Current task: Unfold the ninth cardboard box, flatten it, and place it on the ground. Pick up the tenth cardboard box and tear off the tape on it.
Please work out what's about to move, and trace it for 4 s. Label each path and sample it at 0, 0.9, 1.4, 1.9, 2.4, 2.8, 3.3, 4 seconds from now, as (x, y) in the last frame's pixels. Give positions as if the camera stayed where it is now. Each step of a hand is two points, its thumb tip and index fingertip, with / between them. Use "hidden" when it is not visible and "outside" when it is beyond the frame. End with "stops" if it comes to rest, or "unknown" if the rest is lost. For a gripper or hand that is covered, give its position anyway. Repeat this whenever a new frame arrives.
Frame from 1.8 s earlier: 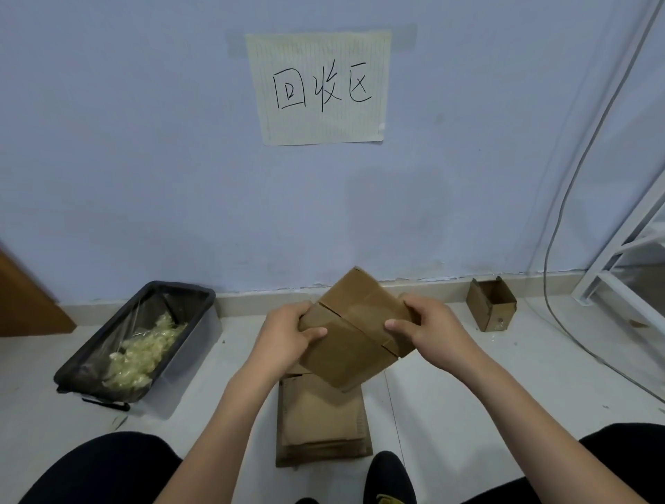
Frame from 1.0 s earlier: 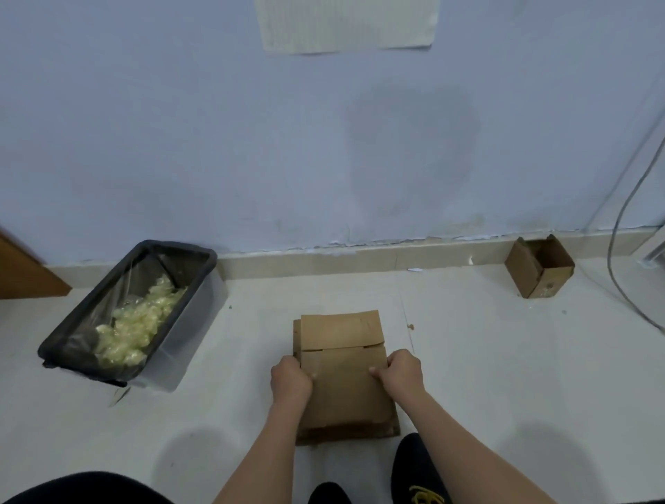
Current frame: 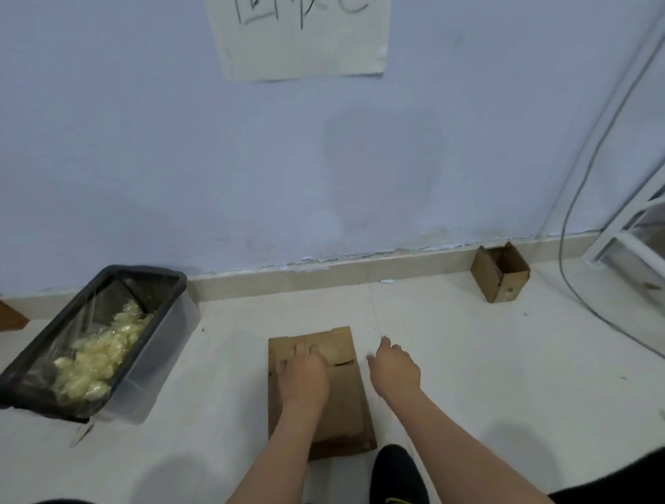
small cardboard box with torn patches: (501, 273) (501, 273) (498, 268) (492, 269) (481, 288) (458, 274) (353, 325) (343, 303)
left hand: (313, 355)/(316, 351) (485, 286)/(472, 272) (494, 283)/(495, 266) (485, 288)/(488, 275) (475, 278)/(472, 280) (468, 250)/(461, 242) (351, 343)/(307, 348) (360, 337)/(339, 329)
right hand: (372, 352)/(383, 346) (529, 297)/(529, 288) (521, 280)/(518, 269) (516, 284)/(513, 279) (497, 273)/(494, 272) (475, 242)/(476, 236) (350, 308)/(335, 285) (403, 320)/(388, 276)

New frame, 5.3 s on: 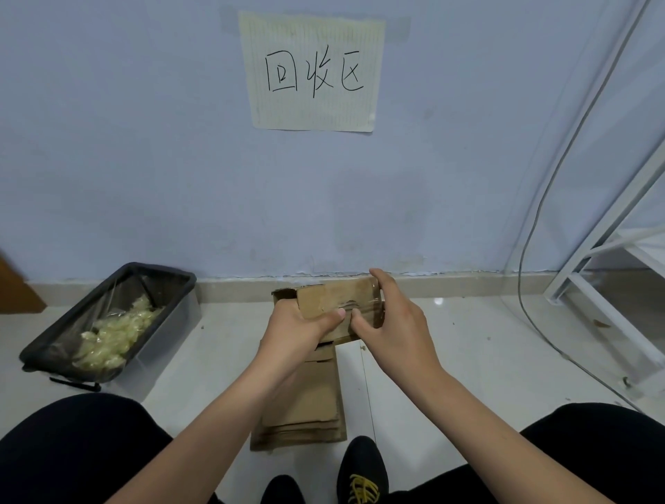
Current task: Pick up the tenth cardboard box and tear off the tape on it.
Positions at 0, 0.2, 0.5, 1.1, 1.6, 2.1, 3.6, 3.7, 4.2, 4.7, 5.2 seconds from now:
small cardboard box with torn patches: (330, 309) (332, 309) (331, 312) (327, 309) (328, 313) (326, 311) (354, 358) stops
left hand: (347, 307)/(346, 302) (351, 307)/(349, 306) (349, 310)/(349, 309) (343, 307)/(345, 299) (343, 309)/(333, 322) (323, 308)/(321, 307) (359, 356)/(354, 292) (364, 353)/(356, 301) (364, 349)/(354, 314) stops
right hand: (354, 309)/(371, 266) (358, 309)/(372, 266) (372, 310)/(378, 270) (358, 305)/(362, 308) (358, 311)/(362, 317) (406, 295)/(391, 280) (374, 303)/(364, 291) (383, 298)/(360, 292) (362, 302)/(363, 297) (365, 281)/(354, 307) (358, 307)/(358, 295)

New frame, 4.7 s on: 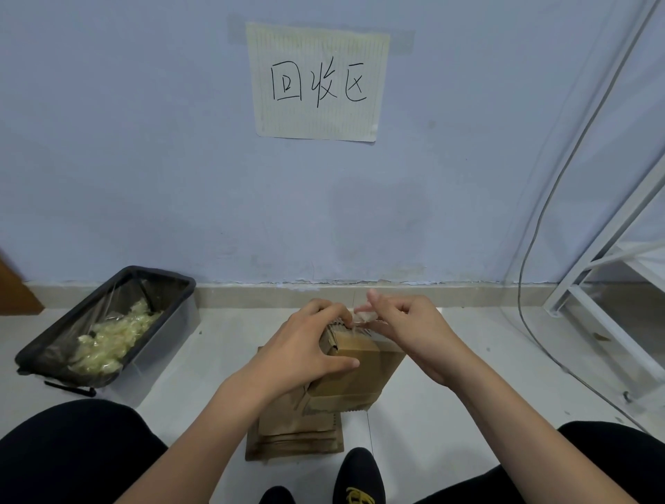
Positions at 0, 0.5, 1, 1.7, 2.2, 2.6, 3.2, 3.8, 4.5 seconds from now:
strip of clear yellowish tape: (364, 316) (359, 316) (352, 324) (361, 325) (362, 334) (367, 334) (373, 334) (371, 332) (360, 328)
left hand: (361, 360)/(353, 324) (360, 358)/(353, 322) (352, 357)/(345, 323) (357, 360)/(349, 324) (350, 364)/(346, 328) (345, 370)/(348, 325) (334, 376)/(343, 307) (329, 389)/(330, 311) (343, 384)/(348, 310)
right hand: (366, 291)/(354, 317) (358, 317)/(359, 305) (358, 335)/(356, 321) (364, 323)/(353, 311) (364, 343)/(369, 336) (375, 330)/(361, 334) (357, 346)/(360, 330) (361, 336)/(376, 331) (376, 325)/(363, 326)

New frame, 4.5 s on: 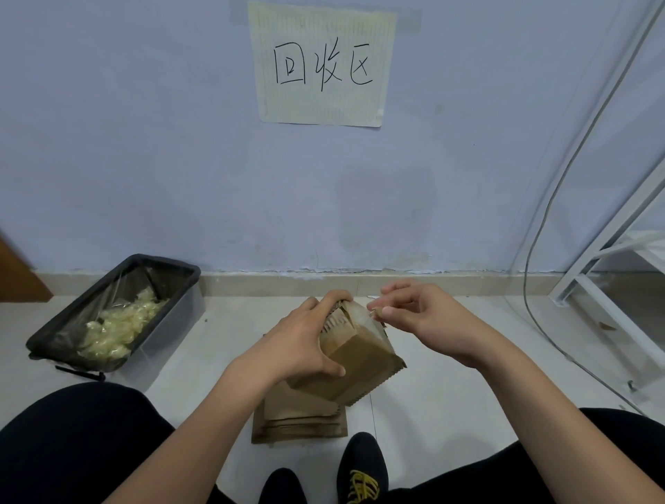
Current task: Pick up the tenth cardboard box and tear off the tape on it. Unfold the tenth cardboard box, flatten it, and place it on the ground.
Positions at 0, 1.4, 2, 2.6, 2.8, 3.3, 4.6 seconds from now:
small cardboard box with torn patches: (347, 355) (340, 345) (325, 336) (156, 235) (101, 260) (34, 292) (152, 253)
strip of clear yellowish tape: (365, 314) (378, 312) (385, 305) (247, 258) (187, 270) (148, 300) hidden
left hand: (348, 370)/(353, 296) (340, 361)/(337, 290) (324, 353)/(320, 284) (171, 240)/(101, 180) (117, 259)/(39, 218) (56, 288)/outside (157, 231)/(111, 215)
right hand: (380, 311)/(368, 313) (379, 312)/(367, 287) (380, 320)/(385, 288) (248, 262)/(251, 254) (191, 273)/(186, 269) (153, 300)/(152, 302) (157, 234)/(192, 221)

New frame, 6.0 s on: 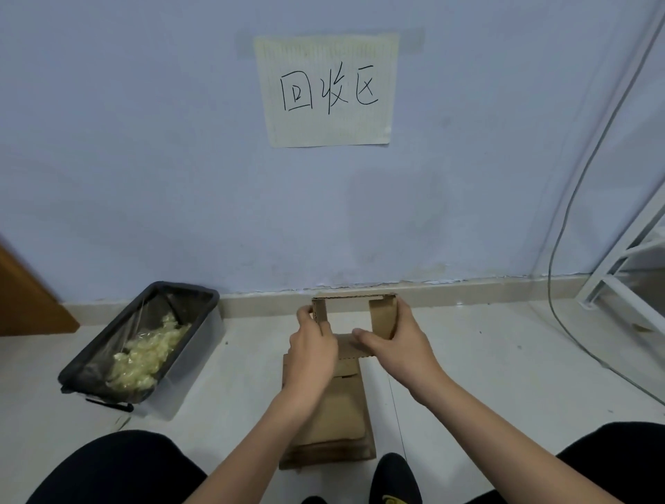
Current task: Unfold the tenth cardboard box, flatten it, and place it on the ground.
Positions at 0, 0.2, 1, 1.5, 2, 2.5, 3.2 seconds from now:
small cardboard box with torn patches: (353, 325) (367, 325) (345, 291) (354, 339) (347, 313) (328, 370) (323, 399)
left hand: (318, 319)/(315, 312) (328, 322)/(337, 327) (321, 305)/(319, 300) (330, 321)/(331, 318) (320, 312)/(325, 312) (299, 378)/(293, 376) (295, 405)/(289, 405)
right hand: (350, 329)/(383, 296) (387, 326)/(400, 296) (383, 314)/(381, 308) (404, 282)/(400, 288) (382, 312)/(377, 319) (359, 373)/(368, 375) (360, 407)/(359, 403)

